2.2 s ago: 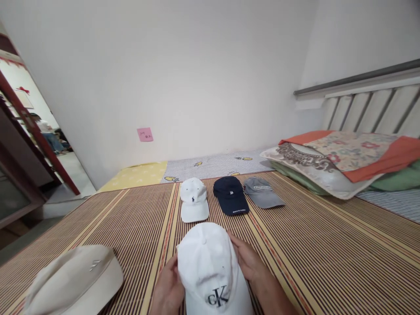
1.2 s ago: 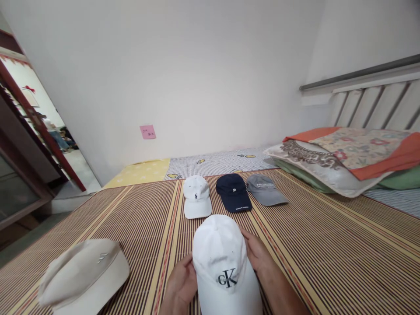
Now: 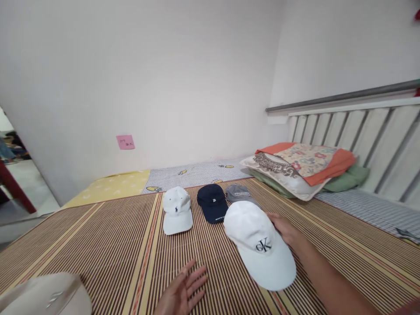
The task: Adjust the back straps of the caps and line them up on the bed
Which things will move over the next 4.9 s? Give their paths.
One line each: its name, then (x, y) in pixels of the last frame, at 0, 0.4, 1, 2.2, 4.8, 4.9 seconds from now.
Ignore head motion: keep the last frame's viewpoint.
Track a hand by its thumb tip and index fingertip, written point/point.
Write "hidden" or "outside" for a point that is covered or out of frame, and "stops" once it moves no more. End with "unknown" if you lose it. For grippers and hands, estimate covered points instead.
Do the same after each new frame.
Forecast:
white CK cap: (256, 239) (259, 236) (260, 236) (267, 241) stops
left hand: (191, 264)/(192, 261) (190, 266)/(192, 263) (187, 264)/(192, 266) (190, 264)/(202, 266) unknown

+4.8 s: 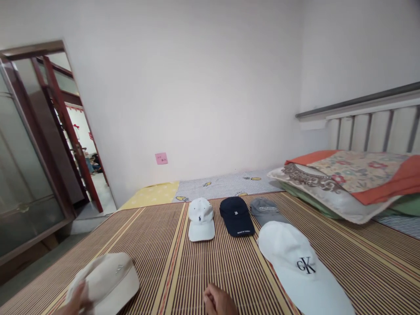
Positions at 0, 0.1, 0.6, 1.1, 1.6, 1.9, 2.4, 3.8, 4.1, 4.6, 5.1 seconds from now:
beige cap: hidden hidden hidden (166, 271) (217, 284) (210, 276) (211, 287) (216, 292) (215, 295) (214, 302) (213, 302)

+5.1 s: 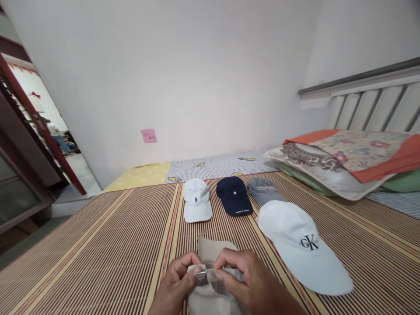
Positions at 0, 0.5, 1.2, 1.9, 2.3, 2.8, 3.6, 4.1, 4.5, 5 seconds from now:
beige cap: (213, 284) (215, 280) (215, 280) (215, 282) (217, 284) (220, 285) stops
left hand: (201, 265)/(199, 279) (208, 271)/(208, 273) (213, 272)/(211, 270) (209, 267)/(207, 268) (212, 268)/(208, 267) (212, 272)/(206, 271) (209, 272)/(207, 268) (219, 282)/(214, 272) (217, 278)/(206, 273) (215, 261)/(209, 275)
right hand: (216, 274)/(218, 283) (223, 278)/(223, 284) (224, 273)/(228, 279) (219, 269)/(225, 275) (219, 268)/(224, 273) (223, 261)/(227, 269) (230, 265)/(232, 269) (225, 274)/(228, 273) (222, 288)/(217, 269) (226, 281)/(219, 270)

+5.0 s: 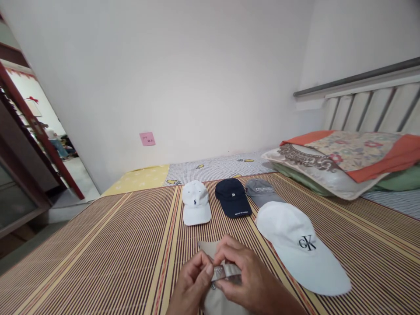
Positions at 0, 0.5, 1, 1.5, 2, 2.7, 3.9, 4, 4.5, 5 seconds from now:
left hand: (214, 264)/(208, 278) (209, 264)/(203, 278) (199, 261)/(190, 273) (196, 265)/(189, 273) (200, 265)/(195, 272) (203, 264)/(198, 276) (199, 262)/(191, 274) (198, 258)/(193, 271) (205, 261)/(197, 269) (206, 266)/(197, 273)
right hand: (224, 283)/(218, 273) (225, 283)/(221, 271) (237, 263)/(229, 255) (234, 255)/(230, 253) (217, 280)/(208, 260) (217, 279)/(207, 268) (215, 278)/(207, 268) (215, 274)/(207, 264) (213, 270)/(206, 262) (210, 268)/(207, 264)

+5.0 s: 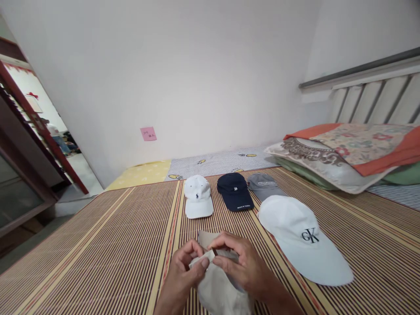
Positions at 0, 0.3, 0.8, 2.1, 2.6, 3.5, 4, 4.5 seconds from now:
beige cap: (220, 280) (220, 279) (224, 280) (228, 280) (222, 279) (217, 275) (216, 267) (217, 266)
left hand: (209, 257)/(200, 264) (209, 261)/(201, 265) (211, 258)/(205, 268) (216, 259)/(208, 277) (205, 278)/(200, 283) (176, 254)/(177, 247) (165, 254)/(172, 245) (172, 248)/(187, 229)
right hand: (213, 259)/(210, 255) (216, 260)/(211, 256) (217, 267)/(212, 259) (224, 252)/(231, 260) (237, 254)/(235, 253) (271, 272)/(243, 272) unknown

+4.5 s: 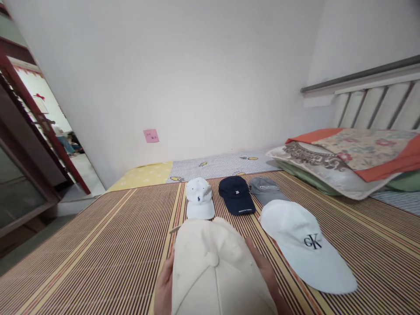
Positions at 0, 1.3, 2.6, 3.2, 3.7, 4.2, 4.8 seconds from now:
beige cap: (220, 270) (221, 267) (226, 274) (223, 274) (220, 279) (222, 269) (229, 260)
left hand: (175, 251)/(190, 232) (182, 248)/(196, 243) (178, 257)/(186, 257) (189, 252)/(195, 246) (176, 265)/(177, 255) (190, 244)/(194, 240) (202, 237)/(208, 235)

